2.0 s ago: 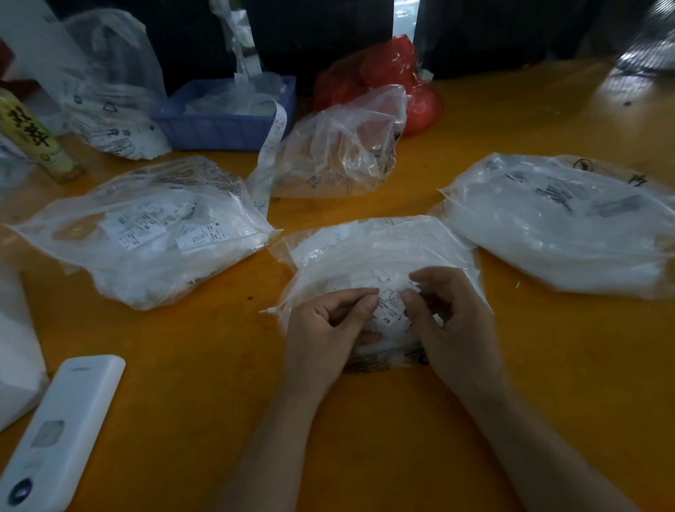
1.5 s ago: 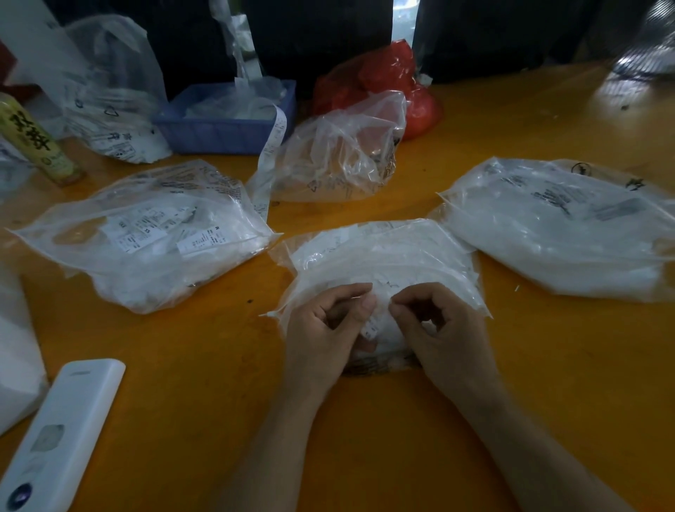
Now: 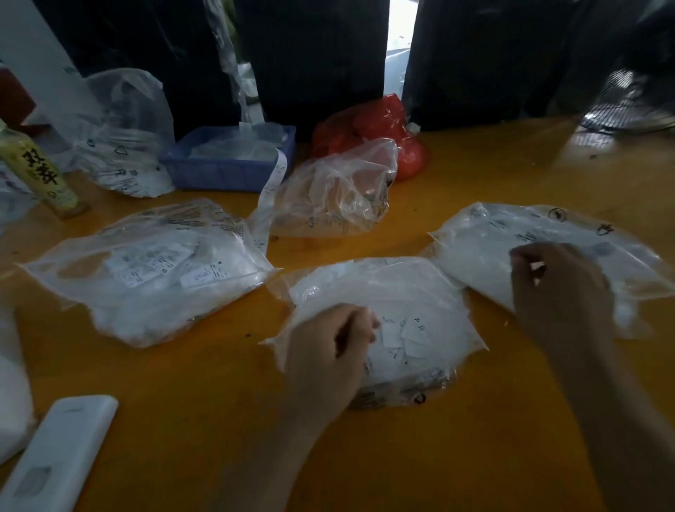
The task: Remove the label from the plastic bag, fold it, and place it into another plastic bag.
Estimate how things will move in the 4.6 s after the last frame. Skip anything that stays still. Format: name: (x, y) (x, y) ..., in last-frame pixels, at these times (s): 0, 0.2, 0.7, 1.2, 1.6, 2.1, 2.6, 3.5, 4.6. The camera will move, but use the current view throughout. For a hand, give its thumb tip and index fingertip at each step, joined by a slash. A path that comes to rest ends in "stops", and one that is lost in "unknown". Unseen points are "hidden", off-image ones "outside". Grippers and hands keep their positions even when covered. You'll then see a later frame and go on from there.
small clear plastic sleeve: hidden hidden (548, 241) (371, 334) (377, 344) (381, 341) (353, 340) (364, 345) (383, 351)
left hand: (365, 304)/(376, 319) (361, 317)/(377, 335) (357, 320)/(375, 340) (381, 333)/(383, 334) (362, 323)/(365, 328) (366, 330)/(366, 330) (357, 331)/(357, 332) (372, 337)/(370, 335) (386, 350)/(386, 341)
right hand: (523, 254)/(518, 248) (543, 270)/(544, 268) (557, 230)/(554, 242) (375, 324)/(391, 328) (389, 332)/(389, 335) (395, 328)/(398, 327) (388, 343)/(394, 319) (430, 307)/(422, 320) (411, 317)/(411, 298)

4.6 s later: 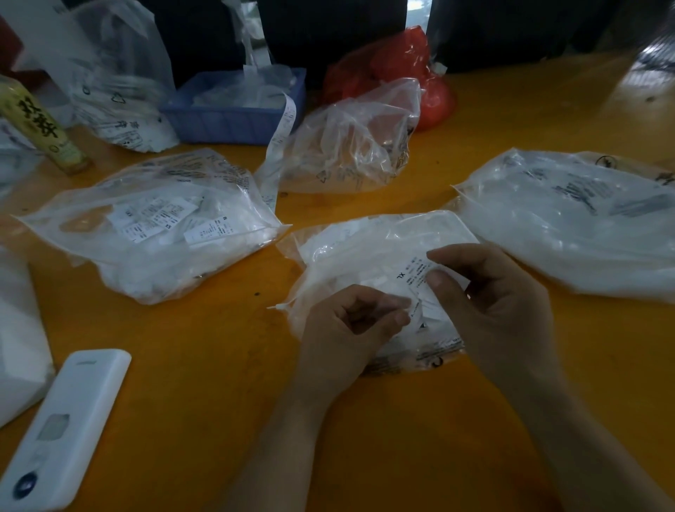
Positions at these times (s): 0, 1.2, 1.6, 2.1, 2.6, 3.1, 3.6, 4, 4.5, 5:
white printed label: (432, 277) (415, 294) (395, 296) (391, 297) (347, 253) (168, 205) (165, 204) (163, 202) stops
small clear plastic sleeve: (399, 311) (398, 315) (389, 311) (389, 309) (344, 263) (171, 209) hidden hidden hidden hidden
left hand: (402, 311)/(402, 301) (399, 308)/(398, 305) (394, 304)/(397, 297) (393, 295)/(398, 286) (322, 259)/(320, 248) (161, 208)/(143, 197) (171, 223)/(154, 203) (203, 206)/(201, 218) (269, 202)/(278, 207) (386, 278)/(404, 278)
right hand: (431, 275)/(433, 254) (418, 287)/(407, 259) (412, 286)/(407, 276) (408, 298)/(402, 283) (446, 278)/(432, 262) (425, 286)/(414, 283) (418, 296)/(406, 293) (531, 215)/(526, 209) (589, 213)/(576, 236) (608, 172)/(596, 178)

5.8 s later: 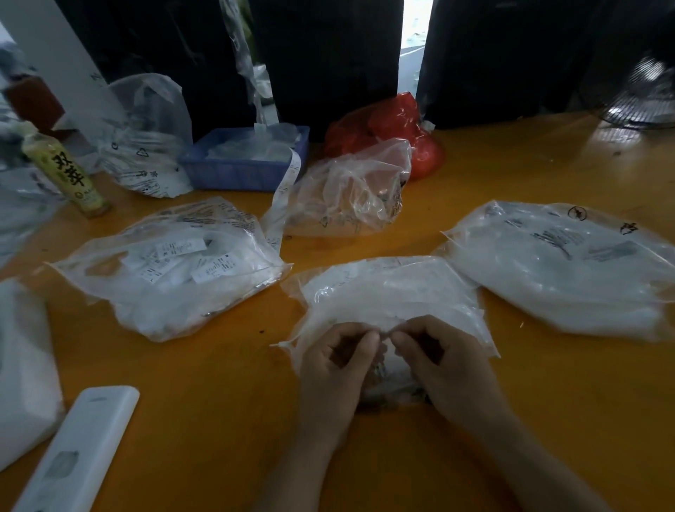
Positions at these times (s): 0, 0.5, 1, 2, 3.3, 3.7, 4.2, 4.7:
white printed label: hidden hidden hidden (408, 338) (425, 319) (429, 320) (410, 334) (435, 321)
small clear plastic sleeve: (385, 341) (379, 356) (372, 345) (386, 351) (401, 352) (401, 348) (395, 354) (399, 345)
left hand: (378, 329)/(380, 327) (374, 334)/(373, 333) (371, 329)/(366, 325) (386, 344)/(384, 334) (399, 357)/(395, 347) (395, 355)/(399, 351) (395, 359)/(398, 350) (390, 347)/(398, 344)
right hand: (393, 337)/(390, 334) (381, 357)/(379, 351) (388, 335)/(400, 318) (414, 330)/(409, 322) (419, 333)/(418, 331) (420, 333)/(420, 317) (408, 341)/(406, 330) (420, 331)/(418, 320)

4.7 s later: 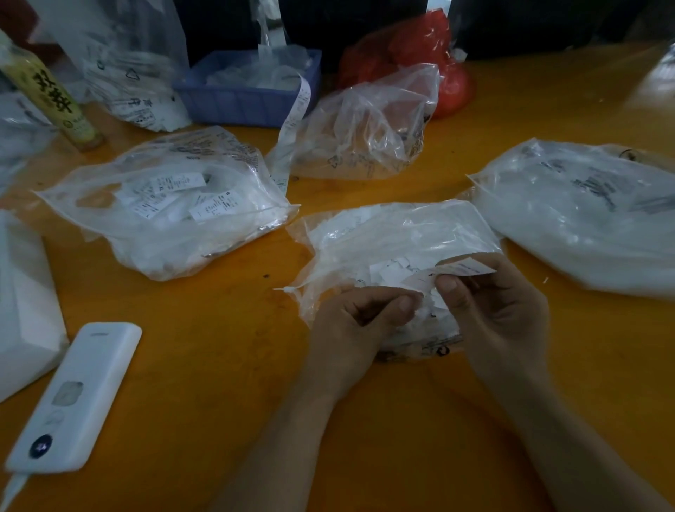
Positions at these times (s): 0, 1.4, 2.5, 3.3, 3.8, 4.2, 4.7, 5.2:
white printed label: (460, 269) (449, 273) (426, 280) (407, 305) (390, 272) (190, 191) (179, 170) (179, 170)
small clear plastic sleeve: (415, 295) (412, 296) (414, 300) (403, 309) (385, 279) (188, 195) hidden hidden
left hand: (405, 296)/(413, 294) (405, 303)/(410, 293) (405, 296)/(403, 284) (398, 292)/(397, 276) (370, 277)/(371, 259) (156, 194)/(167, 182) (335, 215)/(340, 223) (402, 280)/(406, 281)
right hand: (441, 279)/(440, 267) (433, 281)/(433, 271) (431, 286)/(427, 277) (414, 301)/(418, 287) (459, 265)/(441, 262) (442, 275)/(426, 278) (405, 298)/(407, 282) (461, 252)/(456, 243)

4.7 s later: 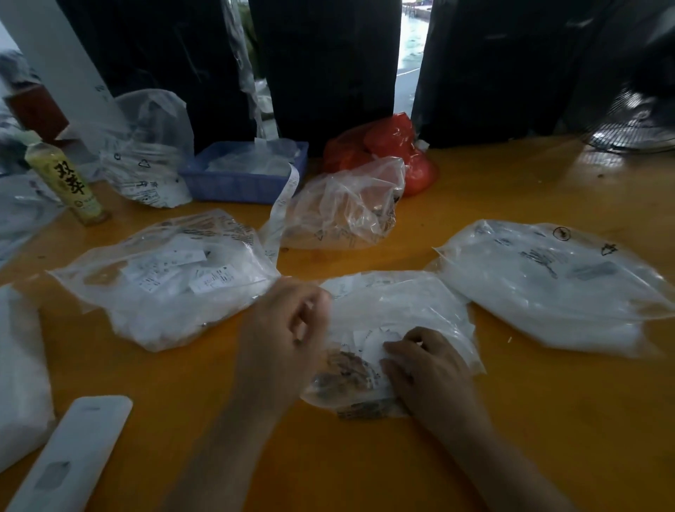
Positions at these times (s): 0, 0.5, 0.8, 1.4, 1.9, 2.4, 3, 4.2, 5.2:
white printed label: hidden hidden hidden hidden hidden hidden hidden (410, 345) (395, 345)
small clear plastic sleeve: hidden hidden hidden hidden (557, 265) (375, 375) (360, 360) (361, 352) (373, 358)
left hand: (320, 292)/(324, 298) (381, 345)/(384, 346) (370, 341)/(381, 336) (375, 351)/(389, 347) (376, 351)/(389, 348) (365, 346)/(386, 354) (345, 326)/(364, 336) (357, 343)/(358, 330) (368, 350)/(368, 340)
right hand: (386, 361)/(387, 345) (427, 320)/(424, 312) (531, 270)/(541, 276) (536, 267)/(544, 275) (547, 263)/(568, 238) (385, 376)/(390, 373) (378, 350)/(375, 362) (408, 343)/(401, 331) (403, 343)/(403, 336)

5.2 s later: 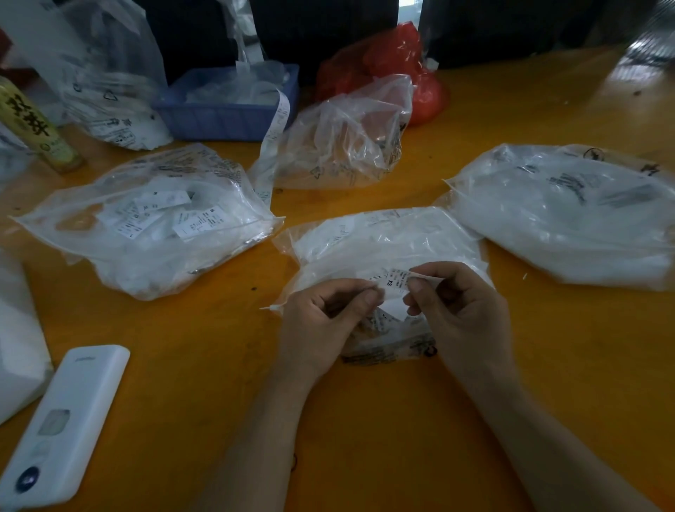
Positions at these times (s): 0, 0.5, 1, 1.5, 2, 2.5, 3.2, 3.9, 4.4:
white printed label: (406, 280) (410, 277) (394, 289) (392, 294) (379, 308) (172, 206) (141, 216) stops
small clear plastic sleeve: (379, 299) (378, 296) (381, 299) (384, 304) (379, 312) (173, 212) hidden hidden hidden
small clear plastic sleeve: hidden hidden hidden hidden hidden hidden hidden (567, 202) (385, 307)
left hand: (373, 290)/(373, 280) (366, 283)/(374, 275) (369, 287)/(376, 277) (375, 291)/(379, 279) (374, 291)/(380, 281) (168, 207)/(155, 186) (316, 236)/(326, 246) (372, 282)/(383, 285) (378, 289)/(384, 264)
right hand: (413, 281)/(412, 273) (418, 277)/(419, 270) (404, 286)/(401, 273) (393, 296)/(390, 271) (383, 305)/(386, 297) (404, 288)/(406, 289) (563, 197)/(570, 194) (567, 194)/(580, 227) (398, 311)/(393, 271)

